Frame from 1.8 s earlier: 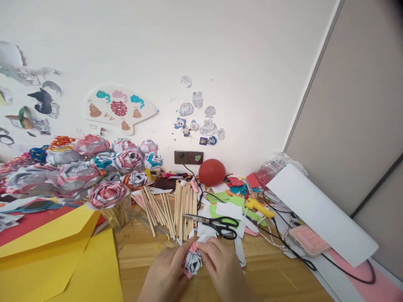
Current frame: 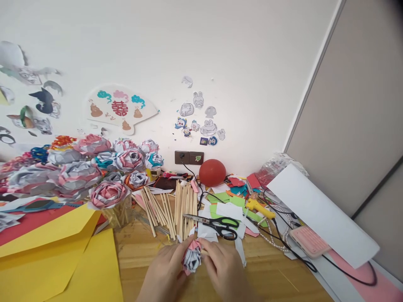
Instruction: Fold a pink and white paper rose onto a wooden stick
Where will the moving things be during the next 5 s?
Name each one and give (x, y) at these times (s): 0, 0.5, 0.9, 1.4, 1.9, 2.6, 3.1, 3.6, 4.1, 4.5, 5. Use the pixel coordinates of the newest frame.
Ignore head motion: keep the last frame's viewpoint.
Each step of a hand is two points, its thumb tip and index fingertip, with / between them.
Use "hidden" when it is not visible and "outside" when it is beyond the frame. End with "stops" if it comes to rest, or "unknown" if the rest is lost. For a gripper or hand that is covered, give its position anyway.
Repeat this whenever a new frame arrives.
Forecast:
thin wooden stick: hidden hidden (206, 245) hidden hidden (225, 255) (226, 256) (221, 257) (216, 258) (211, 258) (211, 257)
left hand: (181, 261)/(194, 238) (188, 268)/(195, 237) (183, 267)/(195, 245) (181, 265)/(198, 244) (181, 264)/(199, 245) (183, 264)/(199, 247) (184, 262)/(199, 246) (189, 260)/(195, 248) stops
right hand: (206, 252)/(198, 242) (209, 244)/(200, 234) (206, 247)/(200, 246) (204, 250)/(199, 252) (203, 253)/(200, 257) (203, 250)/(204, 258) (202, 250)/(204, 259) (204, 248)/(204, 251) (207, 249)/(204, 247) (208, 249)/(203, 251) (207, 249)/(203, 252)

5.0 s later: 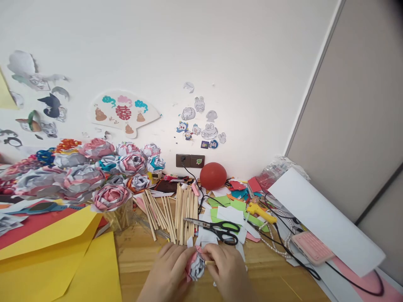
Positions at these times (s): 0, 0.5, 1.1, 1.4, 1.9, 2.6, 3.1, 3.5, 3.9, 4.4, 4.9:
thin wooden stick: (212, 263) (211, 262) (211, 261) (209, 261) (213, 253) hidden hidden hidden hidden hidden hidden
left hand: (187, 263)/(198, 254) (188, 264)/(198, 253) (187, 265)/(198, 253) (189, 264)/(200, 253) (189, 270)/(201, 248) (184, 274)/(200, 241) (186, 274)/(194, 238) (188, 272)/(198, 247) (190, 276)/(201, 251) (189, 276)/(200, 239) (190, 276)/(203, 246)
right hand: (208, 253)/(204, 257) (208, 253)/(202, 256) (207, 254)/(203, 254) (206, 253)/(203, 256) (206, 250)/(205, 247) (201, 262)/(203, 266) (203, 247)/(206, 258) (204, 251)/(202, 257) stops

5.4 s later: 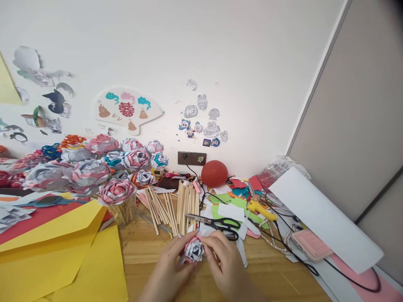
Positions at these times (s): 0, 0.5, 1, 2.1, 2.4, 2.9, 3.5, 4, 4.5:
pink and white paper rose: (194, 250) (195, 253) (195, 256) (196, 257) (197, 255) (198, 268) (199, 270) (198, 257) (193, 247)
left hand: (189, 261)/(197, 234) (189, 263)/(201, 237) (186, 265)/(201, 240) (190, 266)/(202, 240) (193, 266)/(202, 238) (191, 278)/(210, 252) (192, 281)/(212, 253) (201, 271)/(200, 248) (194, 263)/(192, 234)
right hand: (209, 248)/(199, 241) (207, 248)/(200, 247) (206, 250)/(202, 253) (207, 247)/(204, 254) (210, 245)/(207, 247) (204, 258)/(203, 264) (204, 261)/(203, 267) (209, 249)/(207, 254) (199, 264)/(190, 261)

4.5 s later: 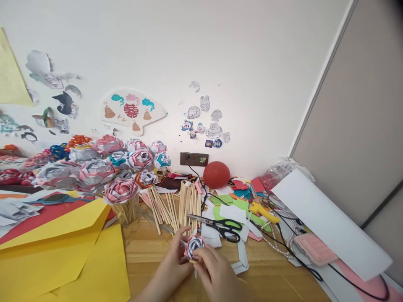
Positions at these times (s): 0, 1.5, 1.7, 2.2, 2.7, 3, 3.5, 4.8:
thin wooden stick: hidden (211, 249) (211, 249) (211, 248) (212, 260) hidden hidden hidden
left hand: (196, 263)/(194, 234) (198, 258)/(197, 246) (198, 257)/(197, 245) (198, 255)/(197, 244) (199, 259)/(199, 248) (200, 259)/(200, 248) (200, 254)/(201, 241) (200, 253)/(201, 236)
right hand: (201, 265)/(192, 261) (207, 254)/(198, 258) (207, 256)/(197, 259) (203, 253)/(198, 256) (205, 253)/(201, 260) (207, 255)/(200, 260) (208, 252)/(202, 256) (208, 253)/(203, 257)

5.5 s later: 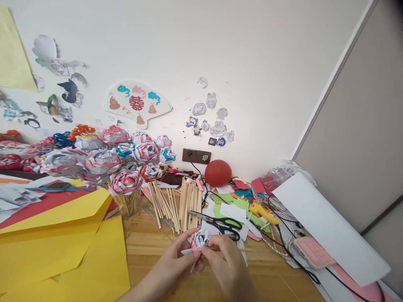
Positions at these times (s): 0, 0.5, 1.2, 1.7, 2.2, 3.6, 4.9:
pink and white paper rose: (199, 241) (196, 239) (196, 245) (195, 249) (196, 246) (197, 247) (196, 250)
thin wooden stick: (214, 249) (208, 251) hidden hidden hidden (225, 252) (215, 256)
left hand: (202, 248)/(202, 230) (200, 245)/(199, 230) (196, 250)/(196, 238) (195, 254)/(195, 247) (203, 253)/(195, 243) (204, 257)/(195, 234) (205, 268)/(197, 237)
right hand: (209, 247)/(206, 250) (212, 252)/(204, 250) (212, 248)/(205, 248) (209, 253)/(202, 253) (208, 252)/(201, 255) (209, 256)/(201, 257) (206, 258)/(204, 252)

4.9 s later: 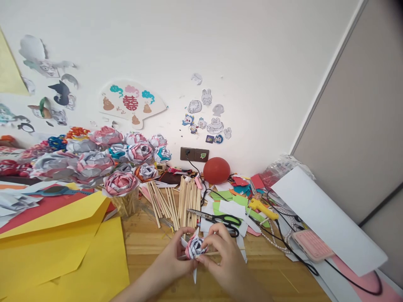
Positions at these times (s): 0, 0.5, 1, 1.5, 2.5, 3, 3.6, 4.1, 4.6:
left hand: (204, 265)/(196, 235) (203, 261)/(195, 234) (200, 252)/(194, 232) (196, 258)/(194, 232) (196, 261)/(195, 235) (196, 265)/(198, 238) (194, 265)/(197, 238) stops
right hand: (205, 256)/(202, 250) (205, 253)/(202, 248) (209, 247)/(206, 251) (207, 251)/(204, 248) (202, 261)/(199, 262) (204, 261)/(201, 262) (205, 259)/(200, 262) (204, 258)/(200, 261) (204, 257)/(200, 258)

